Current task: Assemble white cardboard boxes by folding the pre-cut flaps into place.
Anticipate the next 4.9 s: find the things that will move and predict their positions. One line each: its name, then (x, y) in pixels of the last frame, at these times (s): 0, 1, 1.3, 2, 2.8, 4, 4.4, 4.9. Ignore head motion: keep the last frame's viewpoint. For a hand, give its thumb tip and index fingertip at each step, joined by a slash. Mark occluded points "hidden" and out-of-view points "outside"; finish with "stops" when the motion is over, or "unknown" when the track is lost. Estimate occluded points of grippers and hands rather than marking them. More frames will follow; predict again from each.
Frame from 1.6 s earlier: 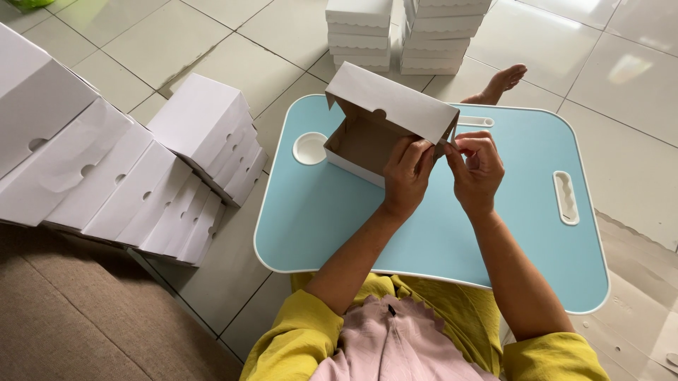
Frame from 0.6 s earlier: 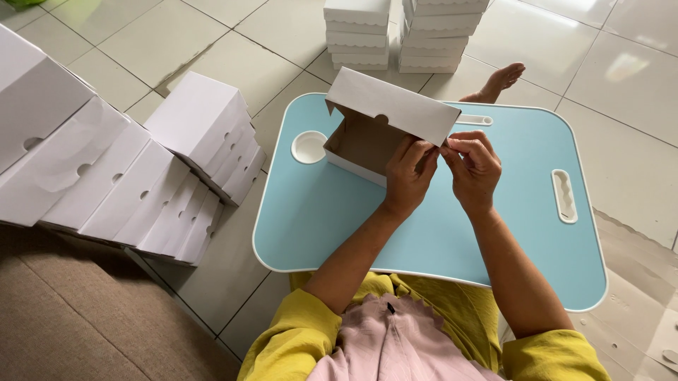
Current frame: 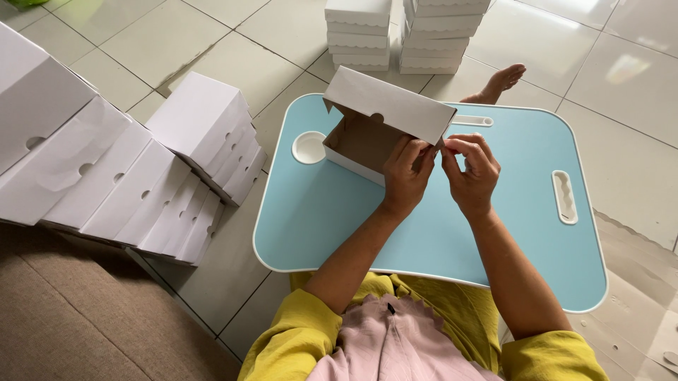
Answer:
white cardboard box: (387, 128) (404, 133) (417, 136) (425, 145) (440, 149) (454, 148) (453, 147) (459, 150)
left hand: (432, 146)/(432, 146) (422, 157)/(436, 142) (358, 135)/(341, 107) (397, 141)/(365, 100) (413, 162)/(420, 148) (403, 152)/(401, 149) (402, 152)/(396, 153) (403, 152)/(398, 144)
right hand: (443, 146)/(444, 141) (445, 139)/(474, 126) (464, 131)/(493, 118) (503, 128)/(502, 137) (456, 123)/(458, 138) (417, 147)/(421, 153) (419, 156)/(417, 161) (422, 157)/(418, 155)

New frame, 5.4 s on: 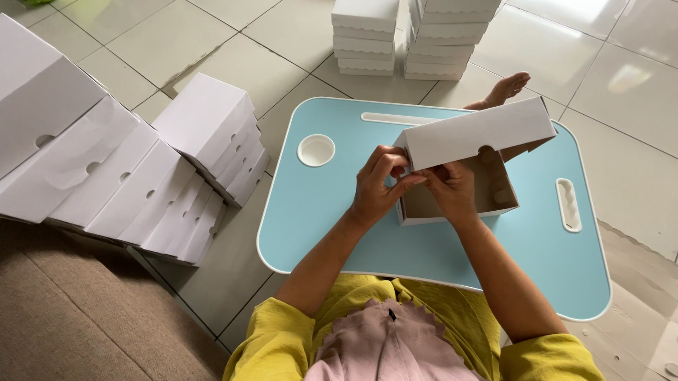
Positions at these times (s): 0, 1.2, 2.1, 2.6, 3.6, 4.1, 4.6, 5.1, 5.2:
white cardboard box: (466, 159) (451, 163) (420, 164) (419, 162) (426, 160) (432, 159) (438, 161) (440, 166) (440, 166)
left hand: (423, 173)/(407, 166) (391, 157)/(380, 162) (365, 141)/(354, 153) (363, 140)/(353, 152) (372, 155)/(365, 128) (369, 155)/(370, 131) (369, 150)/(372, 138) (364, 156)/(373, 146) (363, 155)/(376, 146)
right hand: (422, 169)/(423, 153) (422, 165)/(415, 154) (524, 176)/(506, 167) (477, 167)/(488, 111) (456, 143)/(460, 139) (469, 142)/(467, 138) (475, 144)/(474, 143) (471, 144)/(472, 133) (469, 146)/(471, 130)

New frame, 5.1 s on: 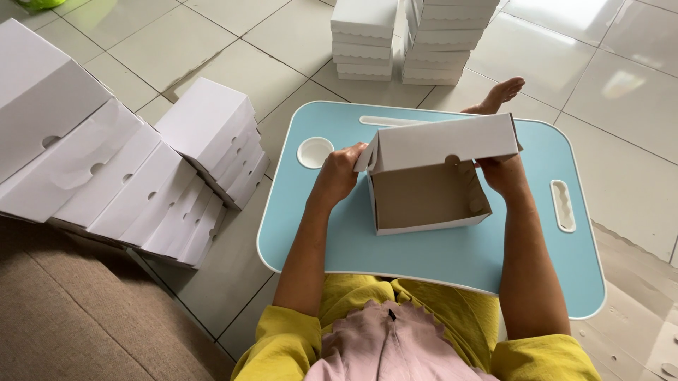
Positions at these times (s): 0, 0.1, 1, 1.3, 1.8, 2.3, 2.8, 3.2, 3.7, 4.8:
white cardboard box: (436, 171) (437, 172) (429, 184) (433, 184) (434, 188) (434, 188) (433, 193) (434, 191) (428, 192) (419, 194)
left hand: (361, 162)/(370, 152) (361, 160)/(373, 152) (349, 167)/(374, 140) (346, 170)/(377, 142) (346, 168)/(373, 142) (373, 169)/(372, 143) (397, 219)/(394, 183) (400, 228)/(393, 182) (440, 217)/(465, 199) (476, 239)/(497, 219)
right hand: (467, 150)/(468, 139) (465, 152)/(466, 136) (466, 177)/(463, 138) (475, 177)/(468, 131) (499, 164)/(493, 127) (514, 148)/(512, 132) (499, 199)/(487, 172) (476, 247)/(500, 204) (478, 239)/(497, 216) (472, 244)/(475, 238)

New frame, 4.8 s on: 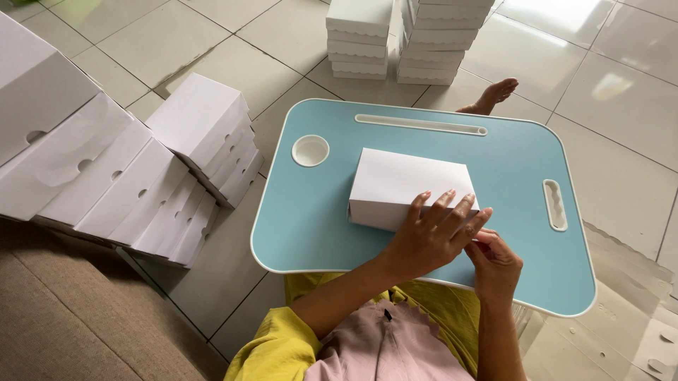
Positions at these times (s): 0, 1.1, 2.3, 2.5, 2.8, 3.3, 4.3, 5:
left hand: (469, 235)/(489, 214) (475, 238)/(490, 217) (374, 215)/(372, 190) stops
right hand: (464, 240)/(467, 234) (480, 236)/(482, 232) (447, 234)/(449, 211) (447, 235)/(449, 211) (448, 235)/(450, 209) (450, 236)/(451, 209) (443, 225)/(449, 200) (373, 204)/(387, 172)

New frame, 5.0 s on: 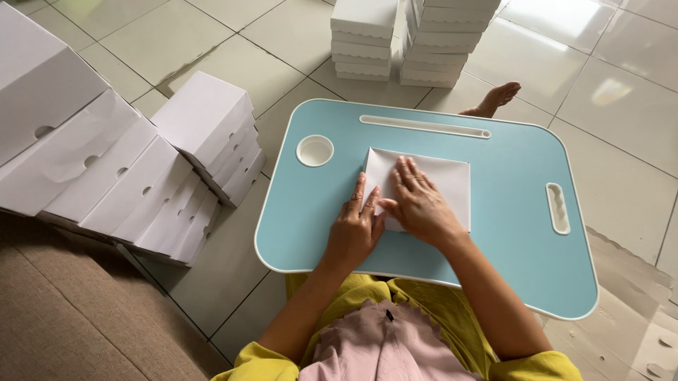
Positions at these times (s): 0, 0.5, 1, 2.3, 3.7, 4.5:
white cardboard box: (416, 192) (416, 190) (414, 189) (418, 184) (405, 199) (410, 196)
left hand: (383, 214)/(376, 188) (384, 210)/(378, 187) (434, 185)/(442, 161) (376, 159)/(363, 138) (386, 241)/(370, 185) (376, 229)/(367, 183)
right hand: (380, 203)/(394, 172) (429, 181)/(447, 153) (440, 178)/(447, 153) (462, 166)/(466, 145) (440, 246)/(452, 208) (448, 241)/(455, 210)

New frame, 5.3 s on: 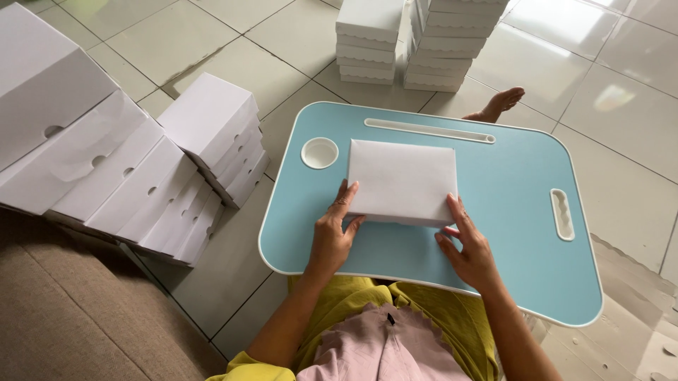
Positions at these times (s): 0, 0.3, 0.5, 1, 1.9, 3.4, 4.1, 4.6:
white cardboard box: (403, 183) (362, 159) (329, 145) (238, 126) (212, 127) stops
light blue lap table: (431, 208) (431, 208) (431, 208) (431, 208) (431, 208) (431, 208) (468, 240) (471, 236)
left hand: (365, 217)/(356, 182) (328, 204)/(319, 177) (299, 198)/(289, 174) (230, 181)/(215, 164) (207, 198)/(193, 183) (400, 194)/(392, 165) (400, 196)/(397, 165) (411, 189)/(409, 160)
right hand: (438, 237)/(450, 198) (412, 193)/(417, 158) (384, 168)/(389, 136) (308, 133)/(308, 100) (279, 170)/(263, 133) (437, 172)/(445, 152) (576, 202)/(592, 194) (603, 207)/(608, 197)

